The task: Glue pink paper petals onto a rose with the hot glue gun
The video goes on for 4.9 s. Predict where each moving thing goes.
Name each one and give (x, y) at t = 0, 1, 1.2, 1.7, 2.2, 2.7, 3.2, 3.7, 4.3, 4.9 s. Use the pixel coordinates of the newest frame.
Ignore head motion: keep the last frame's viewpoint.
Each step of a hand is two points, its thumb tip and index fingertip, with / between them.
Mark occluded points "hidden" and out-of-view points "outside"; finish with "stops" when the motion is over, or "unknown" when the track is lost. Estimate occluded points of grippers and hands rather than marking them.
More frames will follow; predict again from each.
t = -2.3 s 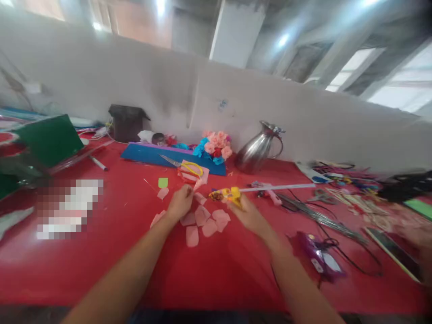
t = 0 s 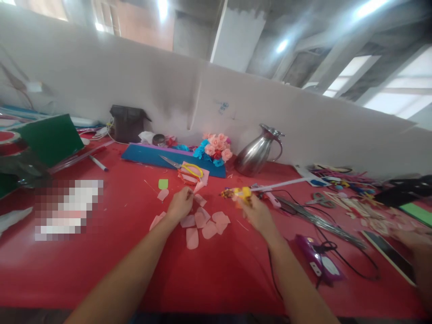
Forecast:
yellow hot glue gun: (243, 193) (250, 206) stops
small pink paper rose on a stick: (198, 187) (190, 175) (194, 178) (205, 186) (208, 189) (208, 190) (209, 190) (210, 191) (209, 189) (208, 187)
pink paper petal: (200, 200) (201, 187) (210, 189) (216, 199) (215, 198) (215, 199) (214, 199) (215, 199) (215, 197) (212, 191)
left hand: (192, 196)/(194, 198) (191, 185)/(188, 184) (195, 191)/(193, 188) (205, 199)/(202, 197) (206, 202)/(204, 200) (207, 203)/(205, 201) (207, 203)/(208, 196) (207, 204)/(208, 201) (207, 202)/(205, 198) (201, 198)/(200, 194)
right hand: (238, 199)/(239, 202) (201, 188)/(198, 187) (212, 183)/(208, 181) (220, 191)/(220, 193) (220, 191)/(219, 193) (219, 191)/(218, 193) (218, 191)/(217, 192) (220, 189)/(218, 192) (221, 189)/(218, 190) (221, 195)/(218, 189)

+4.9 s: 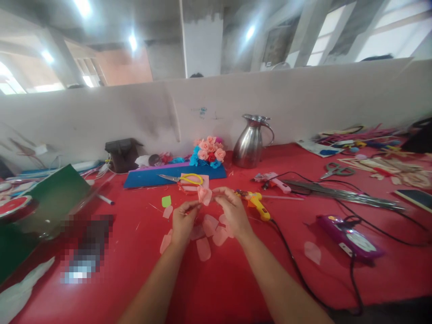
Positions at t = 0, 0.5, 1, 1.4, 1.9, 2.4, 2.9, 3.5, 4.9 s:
right hand: (217, 198)/(213, 193) (211, 205)/(206, 204) (214, 202)/(210, 201) (219, 191)/(209, 195) (212, 197)/(206, 199) (212, 197)/(208, 200) (214, 196)/(211, 201) (217, 195)/(215, 200) (215, 197)/(212, 201)

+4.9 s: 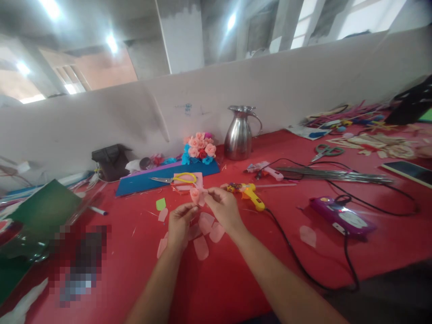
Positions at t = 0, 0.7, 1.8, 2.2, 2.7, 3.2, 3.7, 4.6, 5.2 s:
small pink paper rose on a stick: (195, 194) (196, 193) (195, 192) (195, 191) (194, 191) (194, 190) (187, 191) (193, 189) (188, 194)
left hand: (199, 208)/(196, 205) (197, 207)/(196, 203) (192, 205)/(194, 200) (191, 204)/(192, 200) (190, 205)/(192, 200) (190, 205)/(192, 201) (188, 203)/(188, 199) (185, 200)/(189, 198) (191, 205)/(192, 202)
right hand: (206, 194)/(203, 198) (204, 195)/(201, 200) (203, 201)/(199, 201) (199, 202)/(196, 204) (198, 204)/(195, 204) (199, 207)/(191, 203) (198, 205)/(192, 203) (191, 207)/(189, 207) (189, 209)/(187, 212)

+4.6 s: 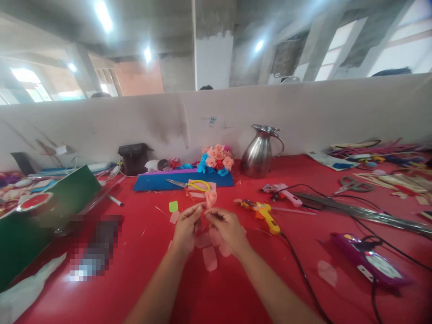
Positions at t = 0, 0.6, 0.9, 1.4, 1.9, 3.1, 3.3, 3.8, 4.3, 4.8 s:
small pink paper rose on a stick: (211, 198) (206, 202) (205, 203) (206, 205) (206, 205) (179, 191) (165, 187) (198, 199) (196, 200) (194, 201)
pink paper petal: (203, 240) (203, 240) (203, 240) (203, 240) (203, 240) (200, 242) (201, 232) (214, 211) (210, 215) (205, 215)
left hand: (203, 207)/(206, 206) (208, 213)/(209, 211) (207, 211)/(209, 214) (207, 211)/(209, 216) (210, 213)/(212, 210) (185, 201)/(184, 202) (174, 197)/(172, 199) (201, 208)/(199, 210) (199, 213)/(197, 212) (199, 214)/(197, 215)
right hand: (207, 215)/(205, 216) (205, 217)/(202, 219) (206, 216)/(202, 219) (211, 213)/(209, 210) (210, 213)/(209, 211) (208, 236)/(202, 236) (205, 230)/(204, 232) (214, 211)/(217, 205) (236, 210)/(235, 204) (264, 220)/(267, 220)

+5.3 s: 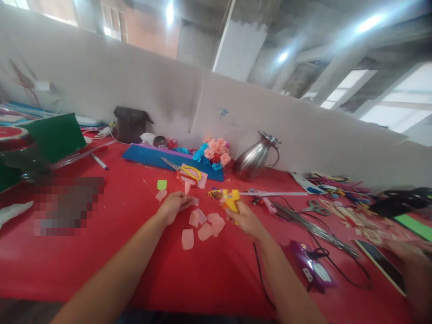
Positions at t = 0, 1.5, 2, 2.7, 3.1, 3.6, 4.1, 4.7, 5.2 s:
yellow hot glue gun: (232, 197) (218, 195) (243, 200) (246, 204) stops
small pink paper rose on a stick: (188, 186) (189, 186) (190, 182) (200, 189) (192, 183) (196, 185) stops
pink paper petal: (194, 202) (193, 201) (197, 201) (200, 203) (208, 185) (207, 188) (204, 189) stops
left hand: (190, 198)/(186, 197) (192, 198)/(187, 198) (191, 192)/(188, 194) (199, 199)/(195, 201) (196, 192)/(194, 194) (199, 196)/(196, 199) stops
right hand: (225, 207)/(225, 203) (214, 201)/(213, 197) (239, 203)/(240, 209) (204, 204)/(204, 209) (213, 188)/(208, 187) (210, 191)/(206, 189) (208, 192)/(203, 191) (206, 193)/(201, 192) (206, 193)/(200, 193)

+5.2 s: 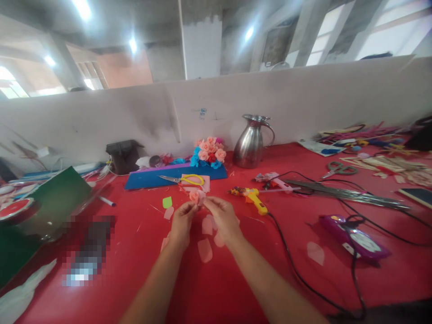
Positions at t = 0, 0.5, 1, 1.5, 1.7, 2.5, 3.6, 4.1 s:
right hand: (205, 200)/(200, 202) (208, 206)/(201, 201) (205, 203)/(202, 199) (202, 205)/(200, 203) (201, 205)/(200, 203) (205, 203)/(203, 197) (199, 206)/(202, 207) (200, 206)/(202, 206)

